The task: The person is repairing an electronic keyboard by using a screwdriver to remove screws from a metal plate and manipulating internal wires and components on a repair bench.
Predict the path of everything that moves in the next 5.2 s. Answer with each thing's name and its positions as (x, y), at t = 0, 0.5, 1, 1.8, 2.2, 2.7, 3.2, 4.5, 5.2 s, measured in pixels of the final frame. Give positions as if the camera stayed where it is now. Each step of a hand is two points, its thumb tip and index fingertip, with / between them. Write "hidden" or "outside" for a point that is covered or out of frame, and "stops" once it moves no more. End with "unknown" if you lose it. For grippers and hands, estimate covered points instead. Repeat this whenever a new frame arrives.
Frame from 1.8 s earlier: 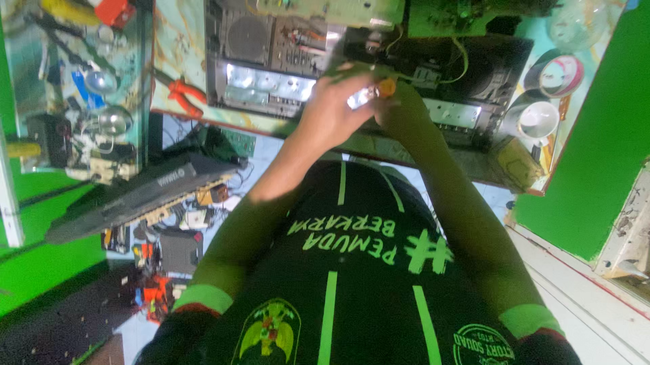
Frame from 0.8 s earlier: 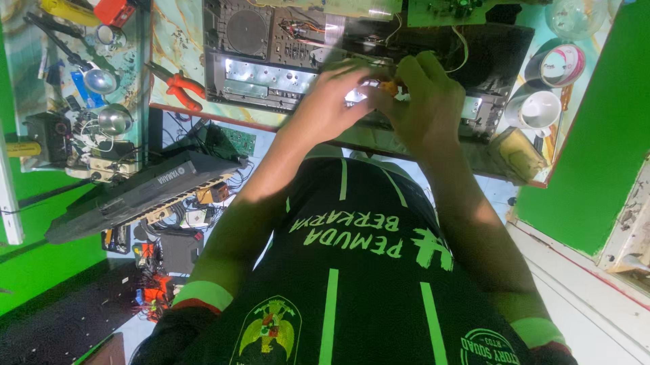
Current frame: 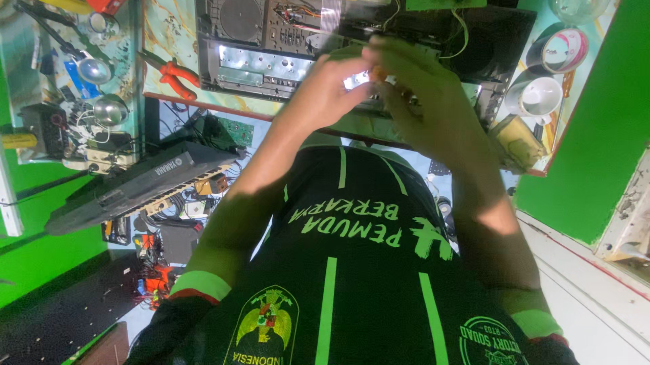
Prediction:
orange and black screwdriver: (378, 74) (385, 72) (374, 79) (378, 71) (391, 55) (382, 63) (381, 70) (372, 79) (366, 60)
left hand: (368, 89)/(379, 68) (372, 89)/(385, 59) (370, 90)/(375, 77) (379, 81)/(392, 64) (383, 74)/(385, 38) (372, 78)/(380, 62) (372, 78)/(378, 64) (372, 86)/(376, 72) (366, 74)/(372, 52)
right hand: (381, 88)/(376, 60) (372, 68)/(391, 68) (383, 78)/(370, 63) (378, 69)/(369, 57) (388, 57)/(391, 48) (384, 77)/(376, 52) (372, 68)/(371, 46) (379, 83)/(370, 65) (405, 74)/(399, 56)

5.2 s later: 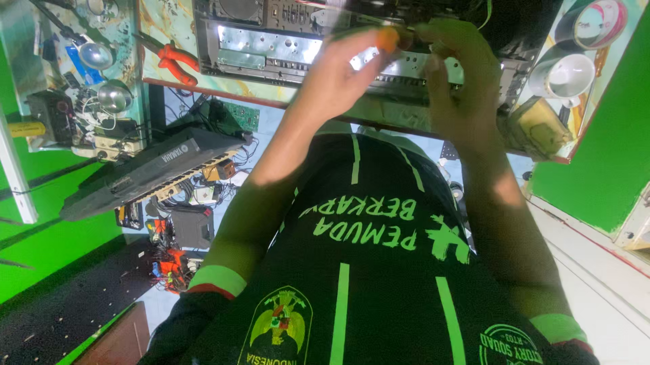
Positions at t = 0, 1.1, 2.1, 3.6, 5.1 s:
orange and black screwdriver: (386, 42) (373, 74) (394, 76) (454, 86) (423, 137)
left hand: (385, 57)/(393, 33) (386, 84)/(387, 79) (406, 81)/(410, 85) (449, 74)/(454, 78) (333, 61)/(341, 64)
right hand: (429, 58)/(425, 38) (456, 89)/(455, 83) (440, 80)/(442, 80) (469, 80)/(464, 66) (389, 93)/(387, 92)

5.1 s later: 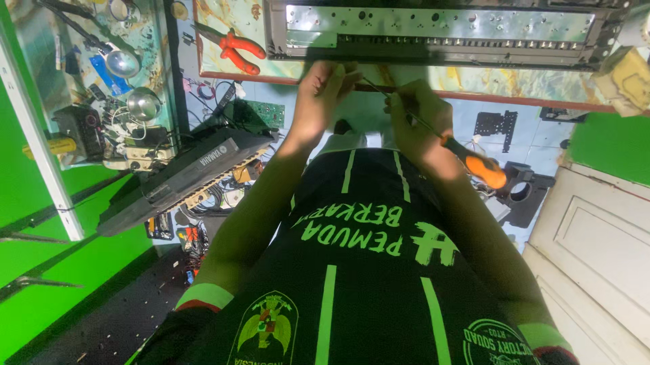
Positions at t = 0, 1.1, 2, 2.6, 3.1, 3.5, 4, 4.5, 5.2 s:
orange and black screwdriver: (439, 136) (479, 102) (430, 143) (435, 127) (431, 126) (411, 130) (409, 128) stops
left hand: (339, 69)/(347, 70) (365, 58)/(370, 59) outside/(328, 1) outside outside (319, 32)/(327, 22) (301, 28)/(313, 16) (307, 35)/(320, 23) (308, 40)/(311, 15)
right hand: (397, 96)/(395, 94) (390, 78)/(388, 65) (390, 63)/(392, 53) (388, 54)/(389, 49) (385, 56)/(387, 53) (382, 63)/(385, 58) (382, 63)/(385, 55) (372, 59)/(375, 55) (371, 59)/(375, 56)

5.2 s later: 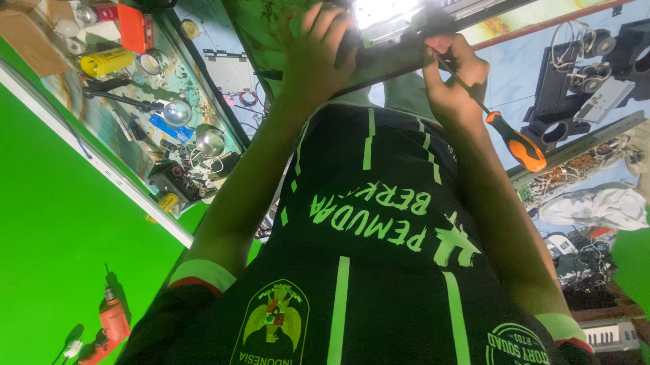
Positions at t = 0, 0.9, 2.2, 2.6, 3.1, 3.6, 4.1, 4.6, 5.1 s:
orange and black screwdriver: (489, 113) (507, 109) (517, 83) (516, 70) (505, 46) (516, 23) (494, 10) (492, 6) (495, 4)
left hand: (350, 47)/(347, 22) (357, 26)/(356, 17) (369, 55)/(355, 20) (362, 52)/(346, 23) (366, 48)/(354, 26) (364, 46)/(352, 24) (364, 50)/(352, 26) stops
right hand: (427, 48)/(432, 43) (448, 36)/(452, 30) (439, 28)/(440, 24) (438, 26)/(439, 24) (423, 21)/(422, 18) (413, 13)/(414, 13) (398, 9)/(399, 10) stops

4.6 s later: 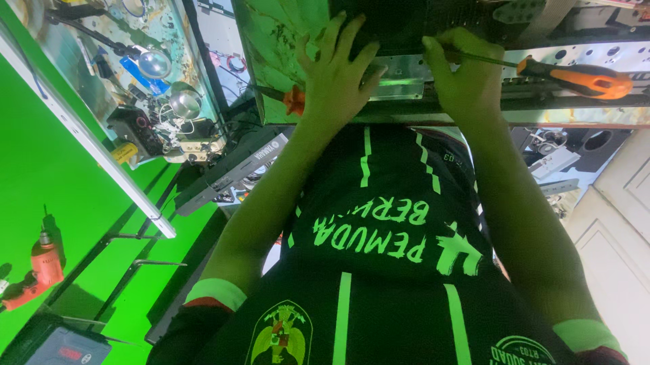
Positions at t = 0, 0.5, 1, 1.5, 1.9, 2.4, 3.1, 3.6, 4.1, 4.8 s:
orange and black screwdriver: (519, 66) (522, 65) (529, 64) (518, 65) (516, 63) (519, 63) (530, 63) (534, 66) (530, 68) (536, 73)
left hand: (381, 72)/(374, 46) (380, 71)/(374, 46) (378, 71)/(372, 44) (378, 70)/(372, 44) (376, 70)/(370, 44) (377, 71)/(372, 43) (389, 55)/(394, 39) (378, 49)/(388, 39) (399, 34)/(399, 32) (382, 28)/(386, 25)

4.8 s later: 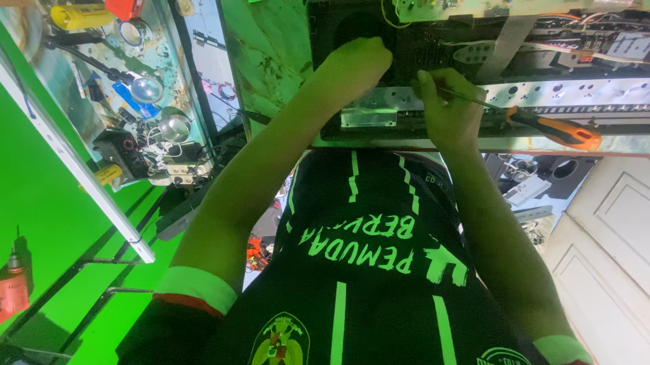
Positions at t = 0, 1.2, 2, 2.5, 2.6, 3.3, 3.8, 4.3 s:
orange and black screwdriver: (507, 113) (480, 126) (322, 14) (328, 21) (326, 22) (329, 23) (322, 18) outside
left hand: (372, 67)/(375, 64) (383, 71)/(385, 67) (355, 75)/(365, 70) (347, 64)/(355, 60) (346, 63)/(355, 61) (344, 67)/(352, 65) stops
right hand: (420, 75)/(423, 79) (416, 81)/(419, 78) (387, 73)/(387, 66) (382, 68)/(382, 65) (382, 67)/(381, 64) (384, 62)/(389, 57) (382, 55)/(381, 51) (373, 53)/(373, 50)

